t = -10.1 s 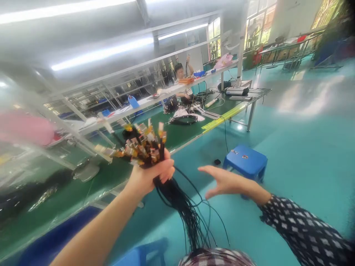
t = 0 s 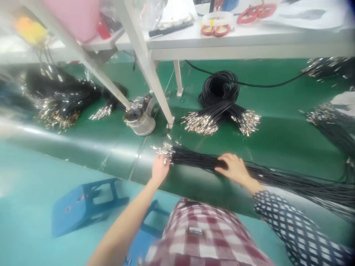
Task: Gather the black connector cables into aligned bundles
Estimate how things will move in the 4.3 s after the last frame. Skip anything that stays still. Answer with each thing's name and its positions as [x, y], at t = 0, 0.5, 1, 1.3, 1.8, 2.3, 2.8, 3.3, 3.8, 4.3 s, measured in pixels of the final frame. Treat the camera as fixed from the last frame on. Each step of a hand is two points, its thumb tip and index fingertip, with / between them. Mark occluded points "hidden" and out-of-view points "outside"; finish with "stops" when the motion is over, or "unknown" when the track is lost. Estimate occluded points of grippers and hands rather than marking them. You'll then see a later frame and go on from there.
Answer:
small bunch of black connector cables: hidden hidden [200, 169] [197, 173] [190, 172] [177, 189] [173, 193] [185, 186] [173, 189] [172, 197]
left hand: [168, 162]/[169, 160] [187, 168]/[188, 167] [200, 164]/[205, 162] [195, 171]/[192, 159] [186, 172]/[185, 175] [166, 174]/[176, 186] [164, 176]/[170, 177] [186, 171]/[191, 169] [164, 173]/[169, 180] [165, 178]/[170, 184]
right hand: [216, 166]/[218, 160] [214, 172]/[210, 172] [201, 181]/[198, 188] [202, 180]/[207, 195] [194, 180]/[190, 180] [196, 181]/[200, 191] [187, 174]/[190, 177] [200, 187]/[205, 191] [195, 182]/[197, 188] [189, 170]/[192, 173]

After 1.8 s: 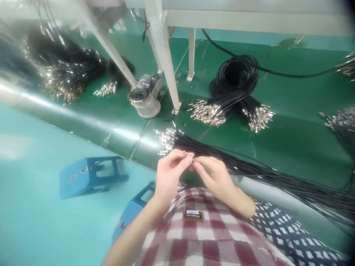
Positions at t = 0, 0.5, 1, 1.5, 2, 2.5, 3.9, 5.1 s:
small bunch of black connector cables: [192, 159] [176, 174] [172, 177] [184, 172] [172, 173] [171, 180] [173, 180] [182, 180]
left hand: [190, 158]/[188, 161] [167, 158]/[176, 171] [164, 160]/[170, 162] [188, 158]/[192, 157] [165, 156]/[170, 164] [166, 162]/[169, 168] [164, 162]/[175, 165] [185, 160]/[188, 158]
right hand: [195, 167]/[191, 167] [195, 169]/[198, 179] [187, 162]/[190, 165] [200, 175]/[203, 180] [195, 170]/[196, 176] [190, 158]/[193, 161] [198, 182]/[206, 187] [195, 175]/[197, 180]

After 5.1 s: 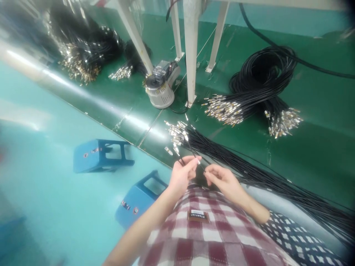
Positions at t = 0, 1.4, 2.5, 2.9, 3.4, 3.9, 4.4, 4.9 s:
small bunch of black connector cables: [191, 176] [185, 170] [185, 168] [185, 167] [190, 170] [179, 176] [169, 173] [187, 185]
left hand: [197, 156]/[199, 155] [190, 154]/[188, 151] [191, 149]/[192, 148] [192, 150]/[193, 149] [198, 155]/[200, 150] [158, 156]/[168, 175] [160, 156]/[166, 167] [197, 157]/[197, 159]
right hand: [205, 173]/[206, 178] [198, 160]/[198, 159] [206, 170]/[207, 176] [203, 166]/[203, 169] [197, 164]/[199, 173] [221, 179]/[222, 187] [186, 157]/[187, 159] [196, 167]/[199, 171]

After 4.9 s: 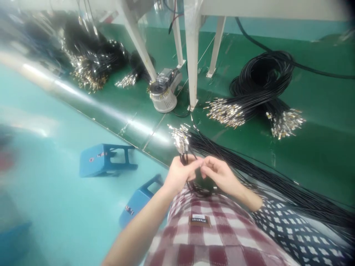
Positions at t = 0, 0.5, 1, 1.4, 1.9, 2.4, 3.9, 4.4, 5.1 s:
small bunch of black connector cables: [191, 185] [189, 179] [180, 166] [182, 175] [185, 170] [190, 177] [186, 175] [195, 174] [188, 173]
left hand: [200, 158]/[200, 159] [191, 154]/[197, 157] [171, 151]/[174, 161] [169, 149]/[168, 161] [178, 143]/[181, 140] [198, 155]/[198, 151] [181, 147]/[184, 147] [207, 152]/[206, 147] [196, 151]/[198, 158]
right hand: [200, 167]/[203, 172] [195, 167]/[196, 170] [198, 147]/[202, 147] [198, 136]/[200, 140] [209, 158]/[209, 163] [212, 178]/[212, 184] [212, 154]/[211, 154] [220, 175]/[218, 175] [200, 173]/[205, 177]

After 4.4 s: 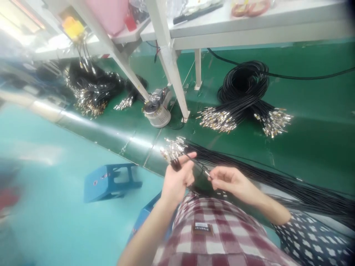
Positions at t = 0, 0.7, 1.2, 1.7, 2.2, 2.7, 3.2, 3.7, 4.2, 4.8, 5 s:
small bunch of black connector cables: [189, 185] [184, 184] [181, 178] [184, 181] [183, 187] [177, 187] [184, 183] [186, 190] [182, 190] [181, 193] [180, 195]
left hand: [196, 162]/[197, 156] [187, 162]/[191, 168] [192, 171]/[195, 185] [196, 177]/[196, 190] [178, 166]/[185, 172] [156, 169]/[162, 184] [179, 157]/[183, 154] [185, 164]/[190, 161] [175, 166]/[184, 176] [161, 170]/[163, 190] [164, 169]/[166, 182]
right hand: [211, 182]/[212, 183] [195, 182]/[201, 186] [180, 162]/[182, 166] [183, 164]/[187, 168] [195, 180]/[201, 196] [201, 151]/[201, 153] [213, 176]/[215, 180] [213, 189]/[214, 193] [206, 189]/[208, 195] [196, 168]/[196, 167] [194, 169]/[196, 171]

